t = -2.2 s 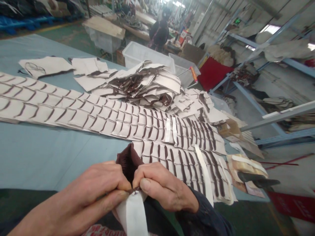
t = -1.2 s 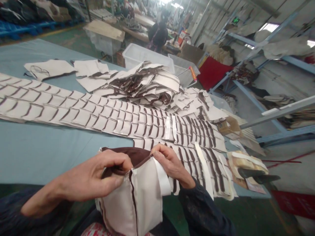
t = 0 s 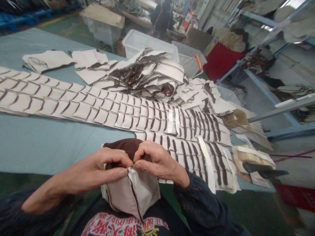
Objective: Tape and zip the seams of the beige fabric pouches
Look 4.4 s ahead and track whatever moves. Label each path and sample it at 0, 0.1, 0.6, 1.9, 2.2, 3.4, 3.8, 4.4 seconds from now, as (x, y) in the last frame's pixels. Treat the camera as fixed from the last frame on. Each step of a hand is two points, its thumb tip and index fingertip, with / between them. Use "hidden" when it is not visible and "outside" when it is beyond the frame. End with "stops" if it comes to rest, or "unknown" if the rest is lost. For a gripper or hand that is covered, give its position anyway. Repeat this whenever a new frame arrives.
beige fabric pouch with brown lining: (130, 182) (130, 181) (131, 177) (124, 167) (124, 166) (123, 176) (120, 172) (126, 172)
left hand: (126, 169)/(124, 178) (126, 168)/(123, 177) (122, 161)/(119, 169) (120, 155)/(117, 164) (119, 154)/(108, 160) (114, 153)/(112, 166) (109, 153)/(109, 165) unknown
right hand: (126, 167)/(133, 166) (126, 168)/(134, 166) (124, 165)/(132, 162) (127, 149)/(127, 154) (123, 148)/(125, 152) (112, 163)/(124, 162) (116, 162)/(123, 164) (117, 172)/(126, 165)

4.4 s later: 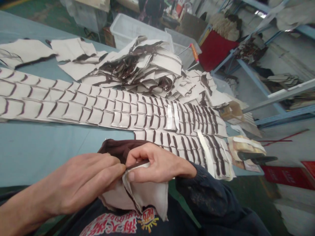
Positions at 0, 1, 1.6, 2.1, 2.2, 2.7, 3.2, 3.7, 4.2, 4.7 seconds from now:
beige fabric pouch with brown lining: (134, 184) (129, 180) (125, 167) (116, 183) (117, 184) (121, 176) (126, 180) (114, 186) (115, 189) (113, 187)
right hand: (124, 186)/(133, 175) (135, 171)/(132, 173) (130, 171)/(130, 175) (126, 172)/(133, 174) (125, 174)/(130, 173) (126, 166)/(138, 174) (145, 149)/(149, 159) (126, 169)/(132, 165) (123, 162)/(130, 162) (122, 159)/(128, 158)

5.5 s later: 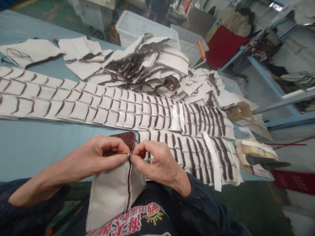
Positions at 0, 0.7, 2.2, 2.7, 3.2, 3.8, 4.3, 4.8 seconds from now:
beige fabric pouch with brown lining: (117, 180) (116, 185) (125, 190) (126, 184) (123, 188) (132, 200) (129, 205) (121, 214)
left hand: (130, 159)/(123, 165) (125, 158)/(125, 170) (131, 174)/(121, 180) (128, 160)/(120, 169) (132, 159)/(121, 169) (130, 170)/(115, 180) (127, 175)/(114, 178) (120, 167)/(104, 177)
right hand: (131, 157)/(134, 162) (132, 159)/(133, 165) (133, 169)/(134, 168) (130, 162)/(129, 162) (135, 155)/(134, 165) (137, 171)/(142, 174) (133, 167)/(136, 173) (123, 182)/(129, 168)

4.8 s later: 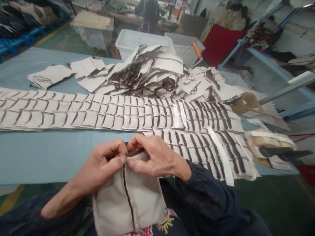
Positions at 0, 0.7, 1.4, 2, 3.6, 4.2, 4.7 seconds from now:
beige fabric pouch with brown lining: (128, 190) (138, 185) (137, 168) (156, 184) (145, 174) (148, 171) (149, 170)
left hand: (125, 154)/(113, 164) (124, 160)/(122, 171) (128, 157)/(125, 168) unknown
right hand: (128, 164)/(132, 154) (127, 168)/(138, 161) (139, 163)/(146, 161) (149, 177)/(155, 166) (143, 155)/(145, 158) (151, 148)/(151, 147) (150, 145)/(149, 149)

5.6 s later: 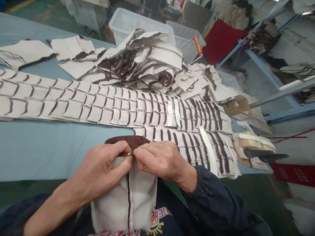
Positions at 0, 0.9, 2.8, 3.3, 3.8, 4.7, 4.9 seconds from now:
beige fabric pouch with brown lining: (126, 187) (120, 191) (114, 180) (112, 182) (112, 185) (119, 189) (120, 192)
left hand: (126, 156)/(125, 166) (137, 170)/(107, 177) unknown
right hand: (137, 152)/(137, 161) (133, 171)/(131, 171) (121, 175)/(132, 186) (120, 173)/(122, 177) (128, 168)/(136, 183) (124, 172)/(123, 170) (127, 172)/(125, 170)

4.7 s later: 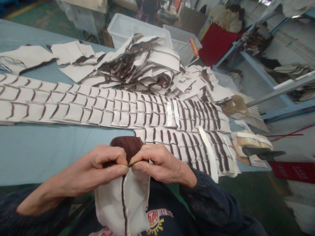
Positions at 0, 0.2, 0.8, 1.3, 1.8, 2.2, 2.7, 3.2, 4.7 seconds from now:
beige fabric pouch with brown lining: (123, 186) (124, 189) (131, 200) (135, 205) (138, 204) (133, 224) (139, 219) (135, 215) (116, 150)
left hand: (127, 165)/(107, 175) (128, 167)/(112, 178) (126, 173)/(126, 184) (116, 146)/(110, 170) (133, 188)/(127, 190) (140, 193)/(135, 200) (140, 193)/(133, 197) (131, 186)/(120, 200) (128, 150)/(127, 159)
right hand: (127, 169)/(126, 168) (130, 170)/(128, 168) (131, 185)/(133, 178) (146, 166)/(155, 172) (145, 160)/(147, 161) (131, 202)/(143, 183) (138, 187)/(145, 185) (134, 186)/(139, 185) (127, 155)/(131, 157)

